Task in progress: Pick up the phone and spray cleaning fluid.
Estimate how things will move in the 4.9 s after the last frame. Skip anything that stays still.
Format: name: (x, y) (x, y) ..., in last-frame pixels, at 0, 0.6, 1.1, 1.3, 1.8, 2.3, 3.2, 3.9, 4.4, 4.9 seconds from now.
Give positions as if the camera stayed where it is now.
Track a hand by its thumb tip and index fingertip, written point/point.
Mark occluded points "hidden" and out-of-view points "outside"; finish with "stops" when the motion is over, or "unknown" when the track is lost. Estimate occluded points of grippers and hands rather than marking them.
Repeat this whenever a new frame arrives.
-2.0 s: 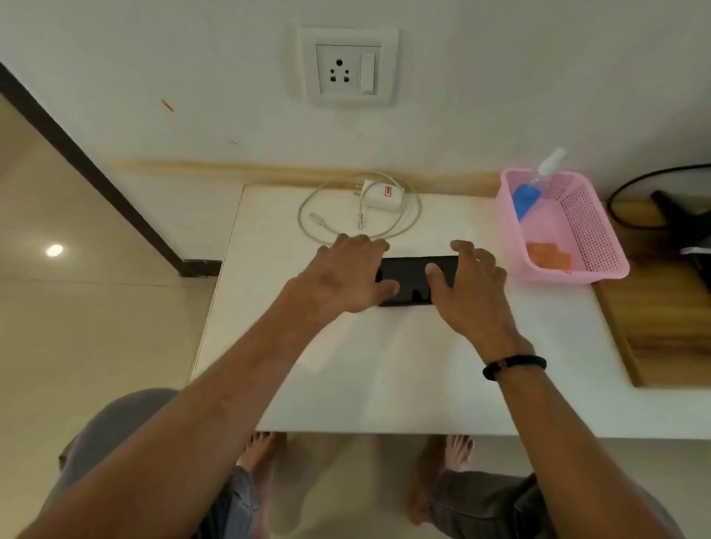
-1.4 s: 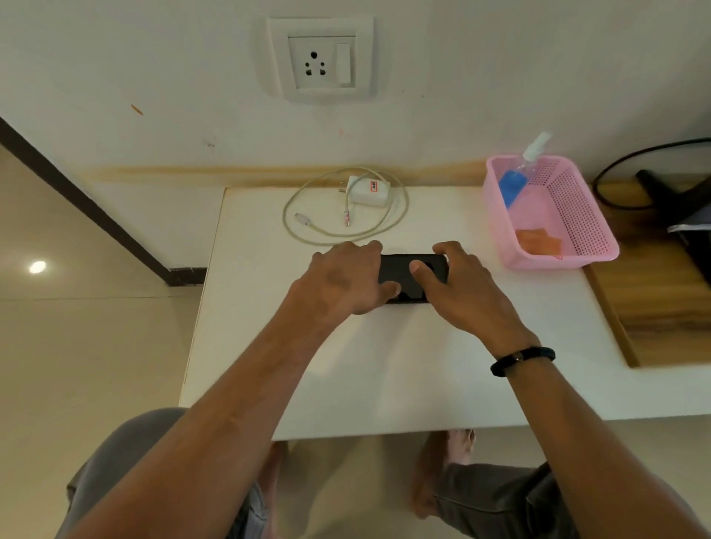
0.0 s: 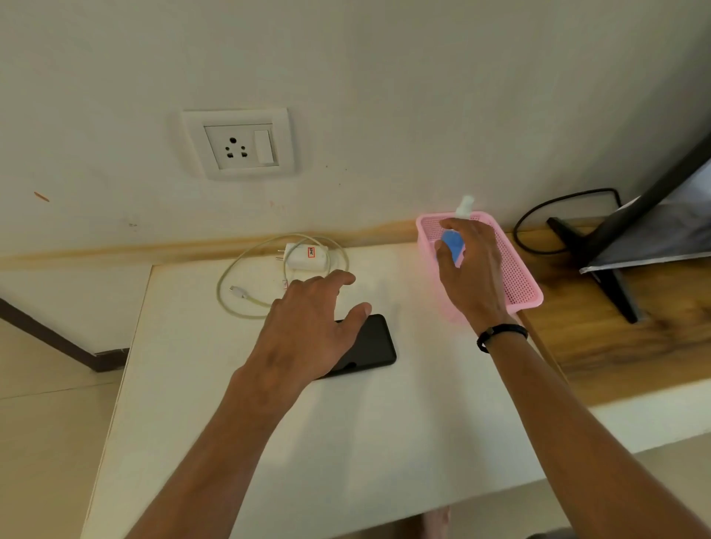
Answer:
spray bottle with blue liquid: (455, 235) (405, 279) (391, 345) (395, 348) (387, 341) (386, 346) (383, 349) (359, 352) (390, 327) (384, 326)
clear bottle cap: (465, 204) (443, 212) (386, 266) (387, 265) (382, 260) (369, 251) (253, 347) hidden hidden hidden
left hand: (368, 300)/(352, 272) (353, 244)/(361, 243) (379, 259)/(407, 271) (382, 257)/(415, 276) (375, 250)/(406, 275) (361, 245)/(398, 270) (265, 350)/(261, 345) (307, 346)/(285, 327) (406, 357)/(401, 345) (396, 374)/(389, 339)
right hand: (440, 243)/(445, 224) (417, 259)/(428, 239) (393, 270)/(365, 298) (387, 270)/(362, 295) (379, 269)/(361, 262) (374, 272)/(347, 302) (383, 286)/(346, 300) (335, 315)/(358, 296) (358, 288)/(395, 249) (403, 266)/(363, 280)

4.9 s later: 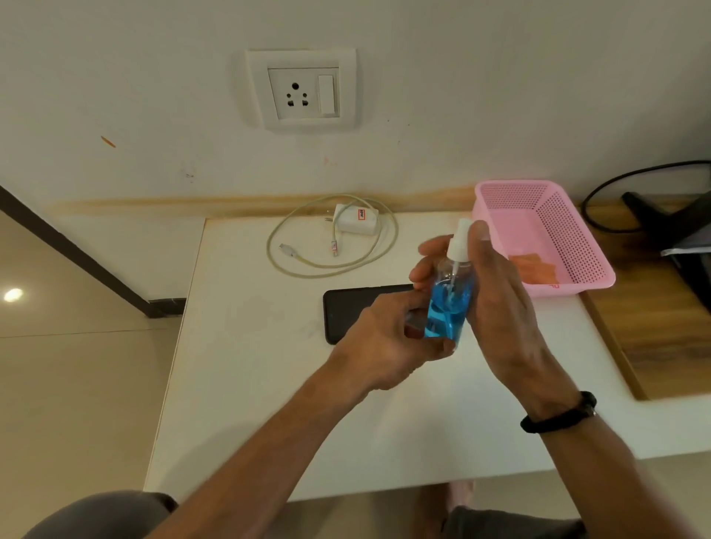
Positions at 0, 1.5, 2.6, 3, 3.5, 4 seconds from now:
black smartphone: (367, 310) (392, 297) (386, 308) (390, 310) (388, 316) (392, 319)
spray bottle with blue liquid: (451, 292) (433, 360) (468, 353) (479, 341) (474, 332) (434, 317)
left hand: (455, 343)/(446, 307) (367, 332)/(358, 259) (371, 344)/(347, 278) (365, 348)/(339, 287) (347, 350)/(332, 281) (293, 331)/(290, 312)
right hand: (479, 229)/(431, 243) (425, 281)/(414, 333) (452, 274)/(448, 319) (469, 260)/(460, 308) (461, 286)/(454, 291) (419, 284)/(438, 267)

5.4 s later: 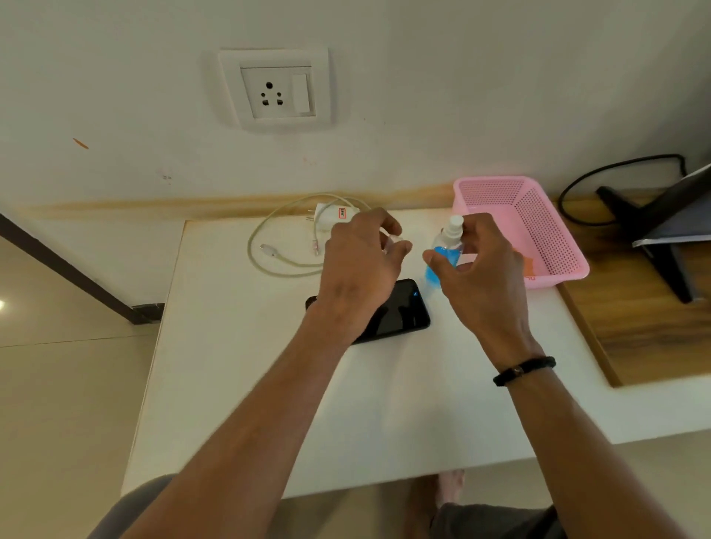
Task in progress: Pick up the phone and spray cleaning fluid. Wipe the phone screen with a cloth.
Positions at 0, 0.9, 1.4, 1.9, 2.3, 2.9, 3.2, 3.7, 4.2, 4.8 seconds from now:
black smartphone: (375, 312) (375, 312) (375, 312) (375, 312) (375, 312) (376, 311) (373, 322) (369, 328) stops
spray bottle with blue liquid: (444, 255) (440, 239) stops
orange cloth: (527, 266) (498, 261) (502, 251) (506, 239) (412, 273) (440, 283) (420, 294) (413, 301) (389, 297) (385, 340)
clear bottle cap: (455, 223) (456, 207) stops
left hand: (409, 237)/(399, 231) (398, 265)/(406, 238) (420, 262)/(431, 226) (427, 256)/(425, 246) (406, 252)/(405, 258) (358, 351)/(337, 279) (345, 357)/(336, 303) (343, 358)/(342, 296) (341, 357)/(341, 297) (339, 360)/(334, 306)
right hand: (424, 251)/(453, 227) (509, 230)/(505, 267) (497, 242)/(504, 283) (572, 206)/(512, 233) (430, 247)/(415, 252) (437, 276)/(449, 281) (420, 292)/(421, 291) (415, 299)/(409, 301) (389, 294)/(397, 314) (388, 347)/(371, 338)

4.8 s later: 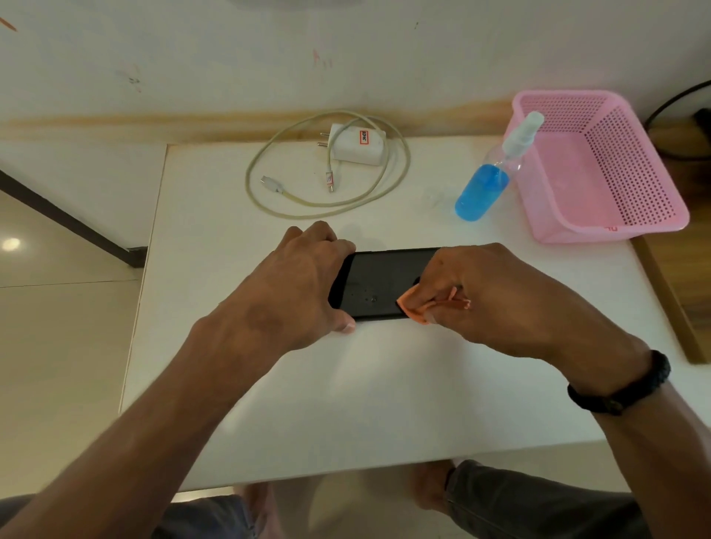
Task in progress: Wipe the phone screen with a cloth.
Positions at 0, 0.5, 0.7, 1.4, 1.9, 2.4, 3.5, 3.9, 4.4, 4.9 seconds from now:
orange cloth: (420, 302) (441, 289) (438, 263) (401, 298) (446, 296) (415, 260) (453, 263) (403, 263) (415, 312) (455, 273)
right hand: (421, 310)/(399, 298) (449, 286)/(431, 277) (441, 259)/(431, 256) (403, 301)/(380, 293) (448, 295)/(433, 295) (412, 253)/(399, 251) (460, 259)/(444, 254) (412, 263)/(397, 259) (420, 315)/(400, 313) (464, 267)/(445, 268)

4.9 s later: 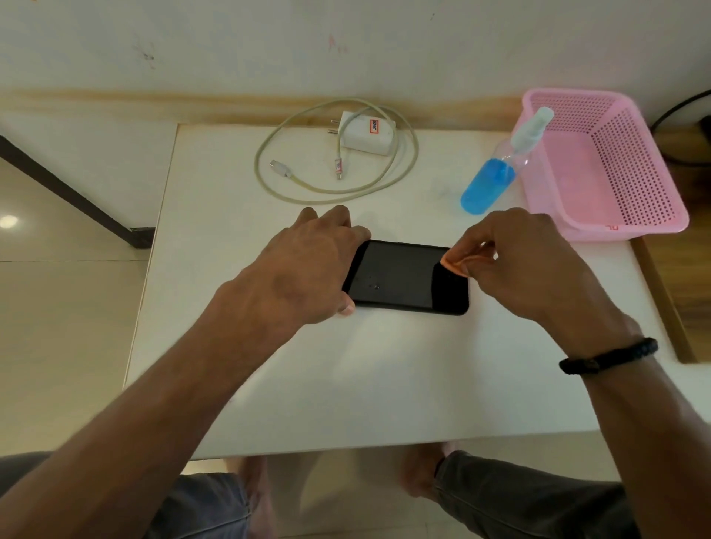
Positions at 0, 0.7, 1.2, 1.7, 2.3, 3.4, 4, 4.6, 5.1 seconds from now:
black smartphone: (405, 277) (399, 275) (406, 278) (405, 278) (405, 276) (389, 275) (379, 275) (376, 276) (389, 274)
orange cloth: (458, 264) (403, 291) (457, 288) (422, 252) (428, 301) (380, 244) (331, 270) (356, 301) (429, 274)
left hand: (356, 302)/(364, 238) (353, 303)/(361, 240) (354, 303)/(362, 238) (355, 304)/(360, 243) (352, 306)/(358, 247) (365, 315)/(342, 219) (329, 319)/(324, 190) (332, 316)/(334, 195) (332, 315)/(337, 199)
right hand: (467, 258)/(448, 259) (410, 293)/(387, 290) (464, 296)/(452, 288) (431, 245)/(409, 245) (433, 308)/(413, 307) (384, 237)/(393, 242) (323, 255)/(320, 262) (351, 305)/(336, 301) (408, 272)/(423, 268)

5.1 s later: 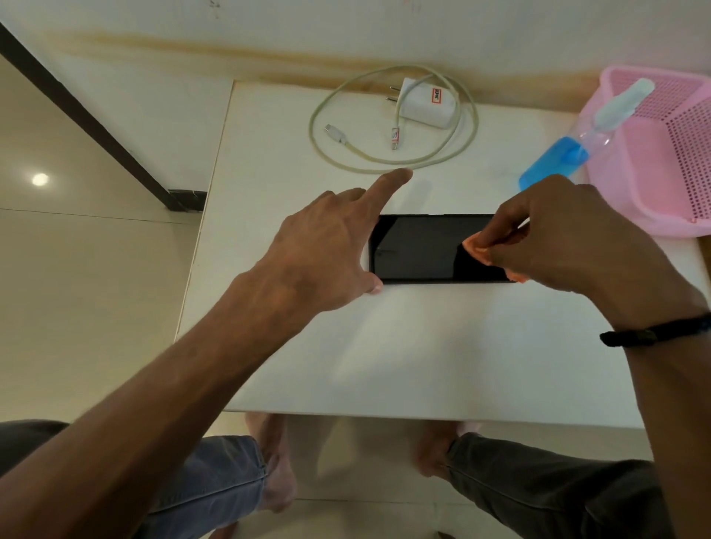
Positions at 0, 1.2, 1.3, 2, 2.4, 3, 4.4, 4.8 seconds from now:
orange cloth: (488, 252) (398, 227) (392, 230) (386, 244) (390, 228) (404, 225) (516, 271) (433, 271)
left hand: (382, 285)/(401, 165) (382, 289)/(388, 158) (382, 288)/(387, 155) (379, 287)/(391, 146) (379, 288)/(392, 145) (381, 289)/(398, 146) (386, 290)/(399, 139) (386, 297)/(391, 142)
right hand: (465, 248)/(481, 246) (399, 218)/(395, 227) (392, 223)/(379, 225) (383, 237)/(372, 234) (377, 216)/(380, 222) (414, 221)/(413, 228) (500, 248)/(525, 250) (427, 243)/(438, 245)

